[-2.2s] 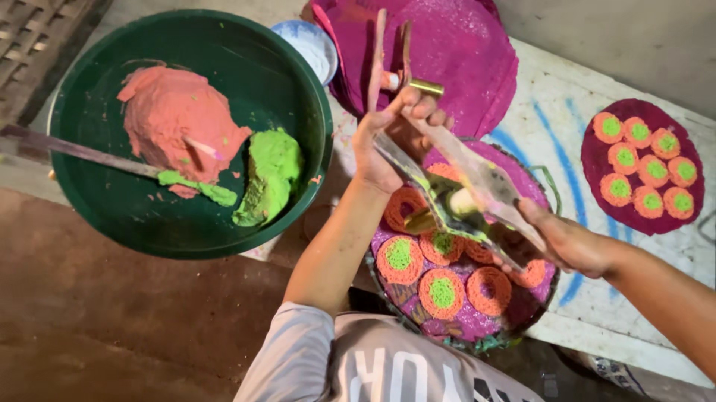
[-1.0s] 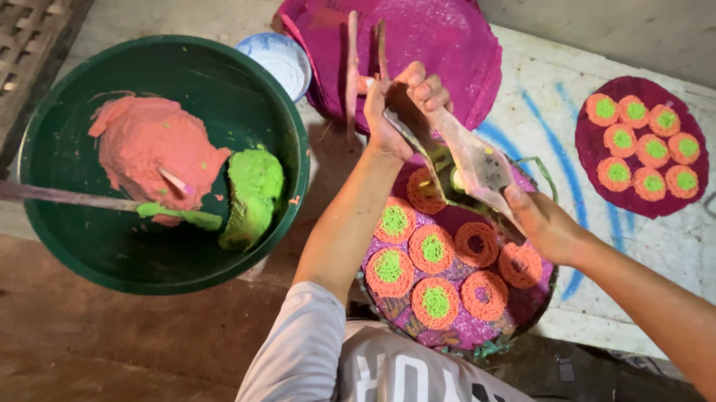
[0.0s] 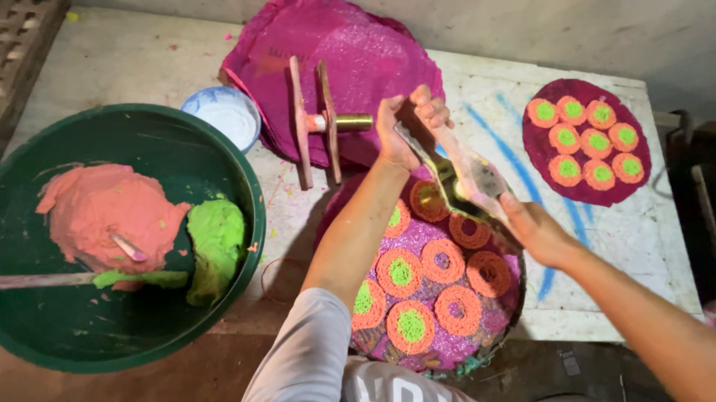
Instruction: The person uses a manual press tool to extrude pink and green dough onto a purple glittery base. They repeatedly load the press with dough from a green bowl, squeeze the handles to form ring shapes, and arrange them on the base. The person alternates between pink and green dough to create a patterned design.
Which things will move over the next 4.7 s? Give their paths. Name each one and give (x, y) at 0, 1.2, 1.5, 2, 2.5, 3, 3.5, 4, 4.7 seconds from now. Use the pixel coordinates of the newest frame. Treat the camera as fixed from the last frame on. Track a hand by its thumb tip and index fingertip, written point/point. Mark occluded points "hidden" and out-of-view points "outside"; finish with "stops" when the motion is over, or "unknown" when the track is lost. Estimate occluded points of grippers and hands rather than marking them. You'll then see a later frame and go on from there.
wooden press with green dough: (464, 182) (501, 213) (528, 244) (518, 251) (495, 286) (486, 267) (467, 237) (489, 171) (397, 103)
left hand: (399, 99)/(416, 107) (463, 123)/(478, 133) (478, 160)/(490, 166) (481, 171)/(495, 183) (445, 210)/(458, 221) (440, 196)/(455, 210) (415, 171)/(426, 183) (349, 137)/(427, 138) (275, 352)/(290, 336)
right hand: (508, 197)/(503, 229) (548, 238)/(534, 269) (579, 268)/(568, 311) (571, 288)/(555, 310) (552, 327)/(543, 351) (535, 315)/(518, 332) (515, 283)/(508, 285) (573, 297)/(513, 253) (405, 127)/(414, 126)

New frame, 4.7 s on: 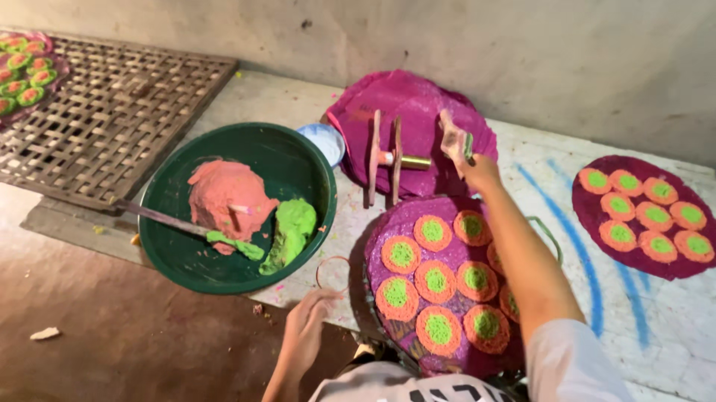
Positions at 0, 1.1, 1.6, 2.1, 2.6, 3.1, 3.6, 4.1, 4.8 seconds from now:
wooden press with pink dough: (387, 159) (387, 159) (387, 159) (387, 159) (387, 159) (387, 159) (387, 159) (429, 160) (546, 188)
purple sheet with ten dough rounds: (453, 285) (461, 276) (562, 283) outside (646, 259) stops
large green bowl of dough: (237, 208) (237, 208) (237, 208) (237, 208) (237, 208) (237, 208) (237, 208) (291, 202) (273, 170)
thin orange guide ring: (333, 274) (333, 274) (333, 274) (333, 274) (333, 274) (333, 274) (333, 274) (366, 270) (430, 262)
long wooden stick with green tip: (188, 228) (188, 228) (188, 228) (188, 228) (188, 228) (188, 228) (188, 228) (231, 221) (227, 190)
short pink dough spatula: (239, 209) (239, 209) (239, 209) (239, 209) (239, 209) (239, 209) (239, 209) (292, 205) (280, 176)
left hand: (324, 303)/(337, 296) (391, 230)/(390, 224) (485, 230)/(501, 216) (653, 248)/(663, 238) (418, 277)/(415, 266) (356, 306)/(348, 293) (259, 287)/(261, 279) (351, 292)/(354, 285) (413, 274)/(419, 259)
right hand: (460, 159)/(469, 161) (555, 281)/(559, 283) (659, 298)/(653, 299) outside outside (534, 383)/(533, 369) (532, 277)/(539, 258) (416, 175)/(428, 165) (544, 238)/(527, 228)

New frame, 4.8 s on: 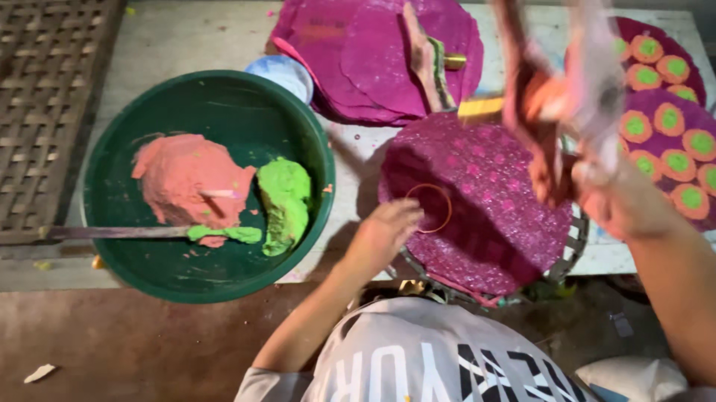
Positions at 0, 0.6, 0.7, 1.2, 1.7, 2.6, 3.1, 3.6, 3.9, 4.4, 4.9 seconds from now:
wooden press with pink dough: (554, 100) (459, 179) (451, 175) (456, 170) (442, 182) (613, 154) (462, 130) (441, 138) (436, 126) (488, 114) (624, 169)
thin orange guide ring: (427, 208) (426, 200) (426, 200) (426, 200) (426, 200) (430, 163) (426, 164) (426, 164) (426, 164) (426, 164) (425, 171)
left hand: (415, 228)/(418, 210) (359, 130)/(383, 121) (352, 128)/(375, 122) (375, 123)/(388, 122) (356, 129)/(379, 132) (443, 186)/(423, 129) (356, 65)/(391, 77) (350, 93)/(372, 104) (341, 75)/(365, 90) (394, 86)/(419, 87) (437, 190)/(413, 141)
right hand: (564, 165)/(536, 153) (511, 177)/(498, 201) (499, 177)/(495, 205) (495, 175)/(503, 203) (485, 188)/(503, 225) (686, 196)/(595, 208) (506, 128)/(501, 172) (477, 135)/(504, 173) (468, 131)/(487, 160) (541, 119)/(538, 143) (667, 221)/(594, 221)

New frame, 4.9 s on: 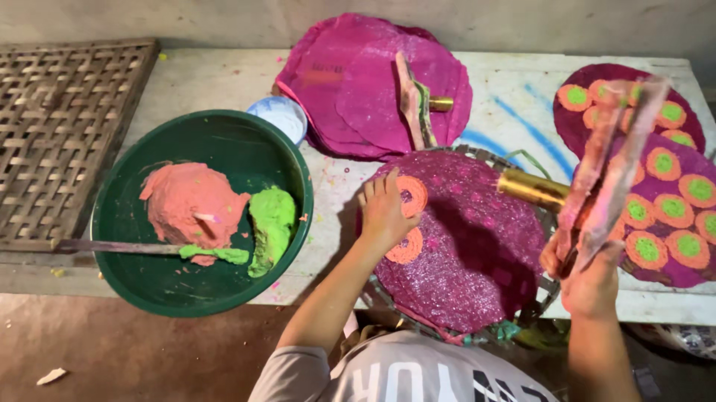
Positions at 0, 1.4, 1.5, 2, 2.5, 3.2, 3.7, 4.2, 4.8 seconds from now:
wooden press with pink dough: (590, 195) (416, 377) (383, 378) (278, 303) (271, 281) (314, 268) (281, 305) (106, 397) (51, 331)
thin orange guide ring: (406, 195) (469, 177) stops
long wooden stick with green tip: (151, 248) (151, 248) (151, 248) (151, 248) (151, 248) (151, 248) (151, 248) (148, 257) (218, 153)
left hand: (419, 214)/(394, 167) (397, 378)/(401, 366) (363, 375)/(367, 359) (265, 341)/(299, 314) (269, 321)/(276, 313) (316, 310)/(322, 294) (298, 334)/(298, 321) (153, 390)/(150, 379) (92, 334)/(90, 321)
right hand: (629, 247)/(567, 248) outside/(462, 374) outside/(444, 379) (336, 239)/(321, 228) (328, 314)/(323, 336) (392, 297)/(357, 316) (387, 293)/(335, 297) (175, 271)/(158, 249) (244, 160)/(249, 167)

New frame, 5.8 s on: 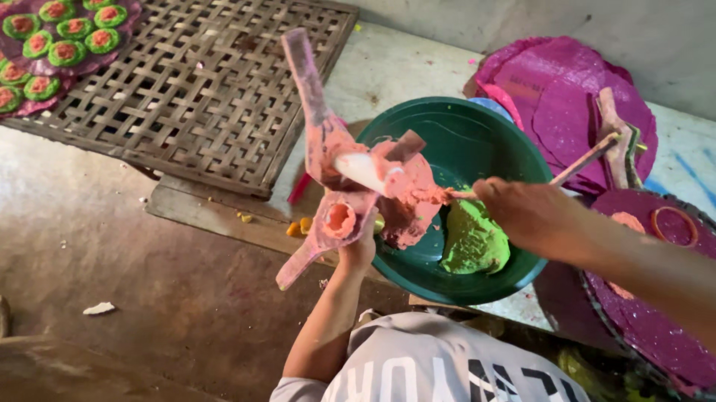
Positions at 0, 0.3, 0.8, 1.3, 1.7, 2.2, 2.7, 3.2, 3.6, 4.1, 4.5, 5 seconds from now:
wooden press with pink dough: (339, 195) (350, 199) (357, 180) (408, 200) (409, 202) (388, 196) (388, 195) (369, 193) (403, 210) (417, 199) (440, 196) (474, 201)
short pink dough spatula: (461, 195) (445, 223) (462, 236) (463, 191) (446, 207) (494, 213) (438, 197) (463, 215) (486, 222) (532, 217) (549, 218) (515, 213)
left hand: (372, 209)/(371, 201) (380, 216)/(379, 210) (380, 192)/(373, 192) (442, 229)/(432, 179) (428, 229)/(418, 187) (403, 222)/(393, 188) (407, 213)/(393, 162) (383, 202)/(372, 174) (415, 226)/(407, 178) (441, 204)/(429, 160) (458, 201)/(448, 161) (485, 216)/(471, 162)
right hand: (497, 214)/(476, 190) (484, 244)/(448, 216) (498, 254)/(474, 240) (521, 209)/(496, 186) (477, 222)/(468, 209) (567, 230)/(537, 206) (492, 208)/(481, 195) (540, 223)/(513, 204) (574, 229)/(542, 205) (612, 235)/(596, 215) (630, 233)/(599, 209) (551, 224)/(544, 205)

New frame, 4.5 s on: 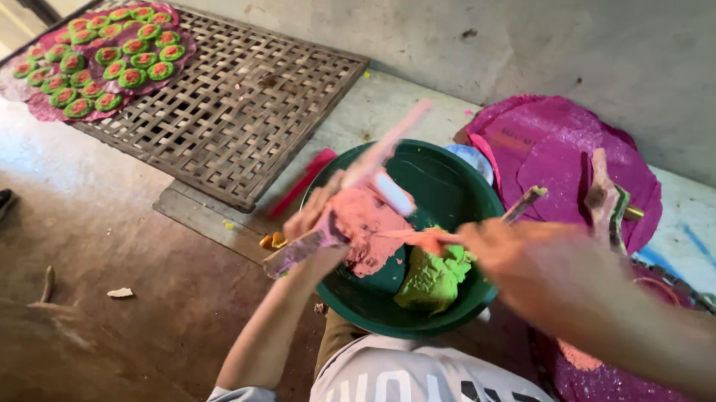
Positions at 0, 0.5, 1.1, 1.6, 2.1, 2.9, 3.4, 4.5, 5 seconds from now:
wooden press with pink dough: (347, 210) (381, 220) (321, 177) (330, 181) (323, 188) (531, 390) (511, 370) outside outside
round woven tray with glittery purple liner: (632, 346) (632, 346) (632, 346) (632, 346) (632, 346) (632, 346) (632, 346) (622, 354) (645, 331)
thin orange guide ring: (654, 294) (654, 294) (654, 294) (654, 294) (654, 294) (654, 294) (654, 294) (626, 287) (577, 296)
short pink dough spatula: (423, 237) (403, 232) (398, 231) (404, 232) (410, 230) (450, 229) stops
left hand: (368, 219)/(353, 178) (394, 237)/(379, 183) (349, 184)/(332, 160) (350, 182)/(331, 160) (354, 222)/(343, 196) (509, 383)/(507, 354) (511, 396)/(532, 361) (539, 266)/(545, 255) (544, 314)/(533, 277)
right hand: (489, 259)/(466, 233) (431, 245)/(427, 227) (413, 252)/(394, 214) (413, 240)/(403, 216) (418, 240)/(417, 236) outside outside outside outside

